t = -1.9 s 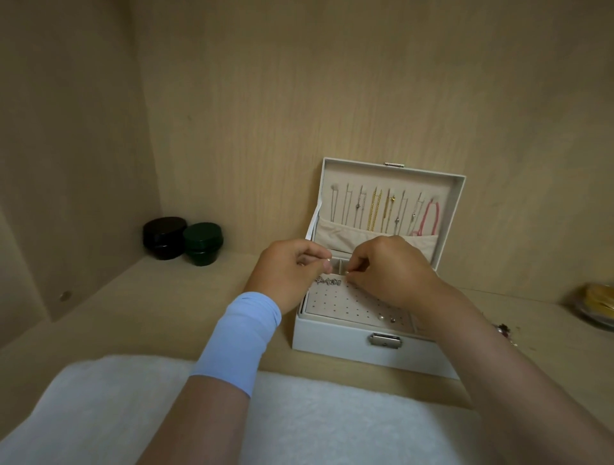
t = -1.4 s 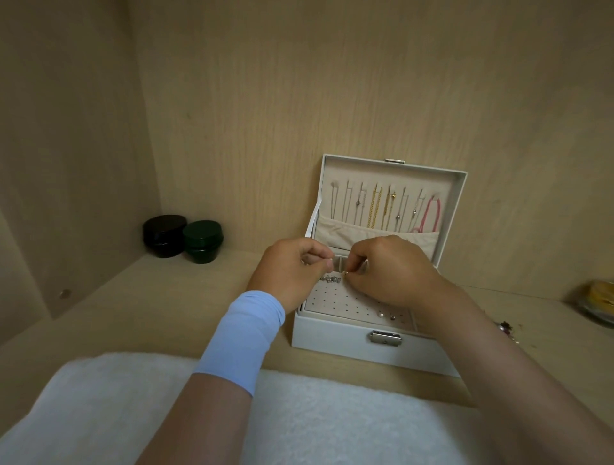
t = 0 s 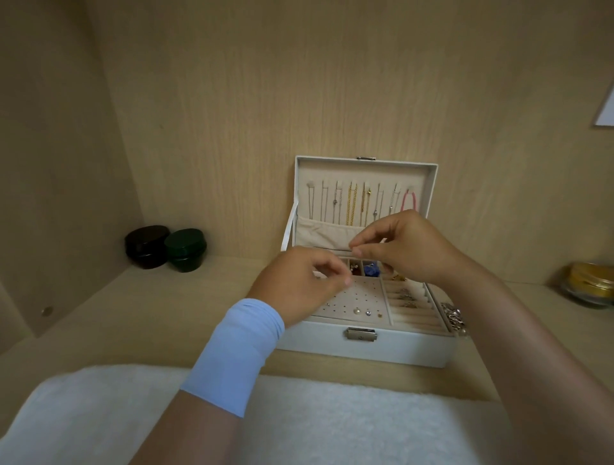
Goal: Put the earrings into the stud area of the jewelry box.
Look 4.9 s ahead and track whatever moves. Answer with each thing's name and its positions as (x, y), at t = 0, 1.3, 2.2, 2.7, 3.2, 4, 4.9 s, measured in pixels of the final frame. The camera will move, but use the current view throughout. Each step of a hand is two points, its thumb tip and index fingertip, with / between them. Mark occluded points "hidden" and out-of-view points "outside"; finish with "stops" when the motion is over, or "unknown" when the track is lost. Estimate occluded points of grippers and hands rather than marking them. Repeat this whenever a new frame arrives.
small gold and pearl stud earring: hidden hidden hidden hidden hidden (327, 240) (331, 269)
left hand: (350, 275)/(352, 277) (274, 242)/(282, 237) (299, 267)/(305, 266) (297, 264)/(302, 264) (300, 263)/(308, 262) (326, 243)/(325, 237) (315, 263)/(319, 267)
right hand: (354, 251)/(352, 246) (297, 268)/(295, 272) (311, 268)/(305, 265) (308, 270)/(303, 269) (306, 260)/(308, 264) (325, 234)/(325, 242) (332, 269)/(329, 267)

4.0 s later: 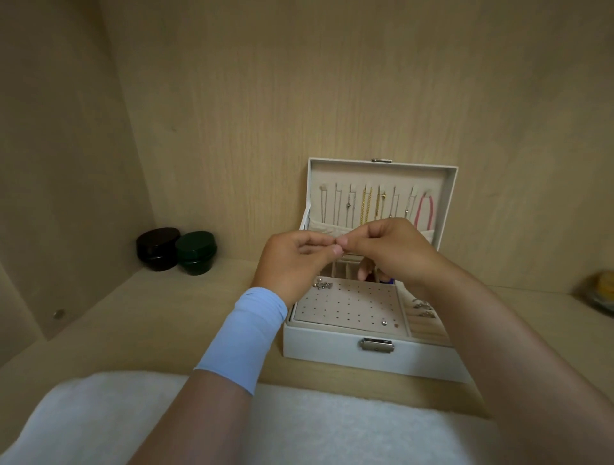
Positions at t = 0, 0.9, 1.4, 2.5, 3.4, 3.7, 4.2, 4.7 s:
small gold and pearl stud earring: (341, 246) (344, 276) (338, 278) hidden (341, 283) stops
left hand: (340, 249)/(339, 243) (328, 269)/(332, 274) (332, 270)/(338, 270) (344, 260)/(352, 259) (507, 308)/(518, 310) (529, 310)/(523, 291) (524, 314)/(520, 313) (511, 301)/(514, 306)
right hand: (339, 240)/(339, 248) (346, 276)/(342, 273) (344, 278)/(343, 278) (372, 250)/(371, 256) (515, 325)/(505, 317) (526, 304)/(520, 303) (528, 326)/(523, 318) (527, 306)/(525, 309)

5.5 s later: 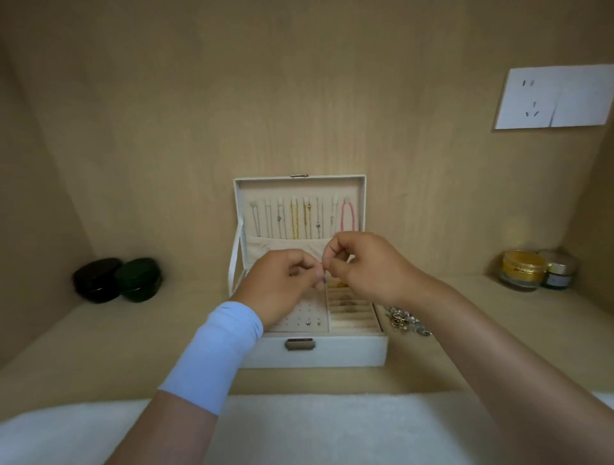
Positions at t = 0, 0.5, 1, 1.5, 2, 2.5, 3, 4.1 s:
gold square stud earring: (323, 277) (284, 283) (259, 280) (269, 277) (260, 252) (285, 290) (278, 290) (283, 292)
left hand: (322, 269)/(328, 277) (282, 287)/(286, 294) (248, 279)/(271, 273) (260, 276)/(266, 276) (254, 246)/(266, 253) (271, 286)/(280, 282) (271, 285)/(279, 280) (276, 272)/(282, 259)
right hand: (327, 262)/(324, 265) (284, 278)/(284, 282) (296, 315)/(298, 317) (283, 303)/(280, 293) (260, 257)/(258, 252) (288, 283)/(288, 285) (282, 283)/(284, 285) (324, 258)/(312, 263)

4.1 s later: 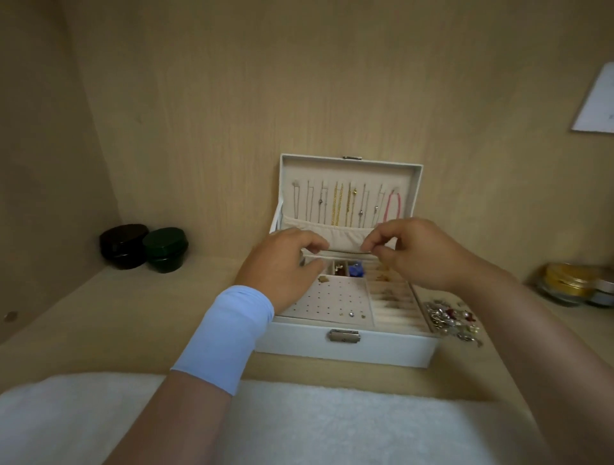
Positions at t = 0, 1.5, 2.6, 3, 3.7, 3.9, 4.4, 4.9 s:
red bow earring with pearl: hidden (466, 304) hidden hidden hidden (317, 264) (333, 277) (337, 277)
tiny gold stud earring: hidden (505, 333) (390, 264) (347, 273) (361, 304) (360, 307) (362, 311) hidden
left hand: (324, 257)/(331, 244) (481, 296)/(480, 293) (390, 264)/(392, 266) (343, 269)/(351, 284) (310, 265)/(340, 262) (315, 268)/(329, 257) (331, 283)/(337, 265) (337, 274)/(335, 272)
right hand: (374, 248)/(361, 252) (500, 331)/(496, 323) (386, 269)/(387, 265) (347, 278)/(345, 270) (364, 301)/(358, 302) (361, 304)/(357, 306) (368, 263)/(361, 267) (340, 294)/(337, 277)

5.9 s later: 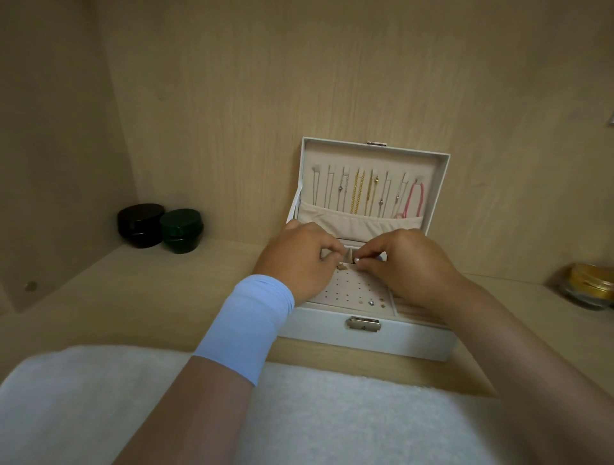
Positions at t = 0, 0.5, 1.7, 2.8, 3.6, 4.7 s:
silver crystal flower stud earring: hidden hidden hidden (461, 297) (447, 234) (310, 236)
left hand: (338, 249)/(348, 251) (338, 261)/(352, 257) (478, 283)/(482, 279) (471, 241)/(469, 261) (443, 237)/(451, 229) (306, 238)/(313, 245)
right hand: (355, 259)/(351, 256) (359, 261)/(356, 266) (482, 305)/(476, 300) (463, 299)/(460, 295) (449, 239)/(442, 238) (314, 230)/(312, 232)

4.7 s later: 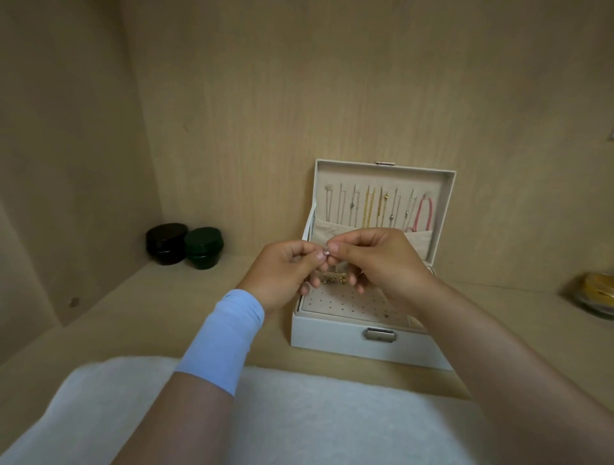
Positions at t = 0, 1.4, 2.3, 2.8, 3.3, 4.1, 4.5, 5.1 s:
silver crystal flower stud earring: (326, 252) (311, 249) (317, 244) (321, 259) (307, 287) stops
left hand: (322, 254)/(329, 260) (300, 243)/(312, 244) (318, 251)/(325, 247) (317, 262)/(319, 260) (297, 283)/(310, 278) (346, 263)/(358, 263) (481, 274)/(489, 278) (469, 288)/(471, 285)
right hand: (329, 247)/(328, 249) (314, 259)/(311, 248) (320, 242)/(321, 239) (321, 258)/(318, 253) (306, 292)/(305, 290) (405, 251)/(399, 257) (508, 295)/(494, 289) (483, 295)/(485, 300)

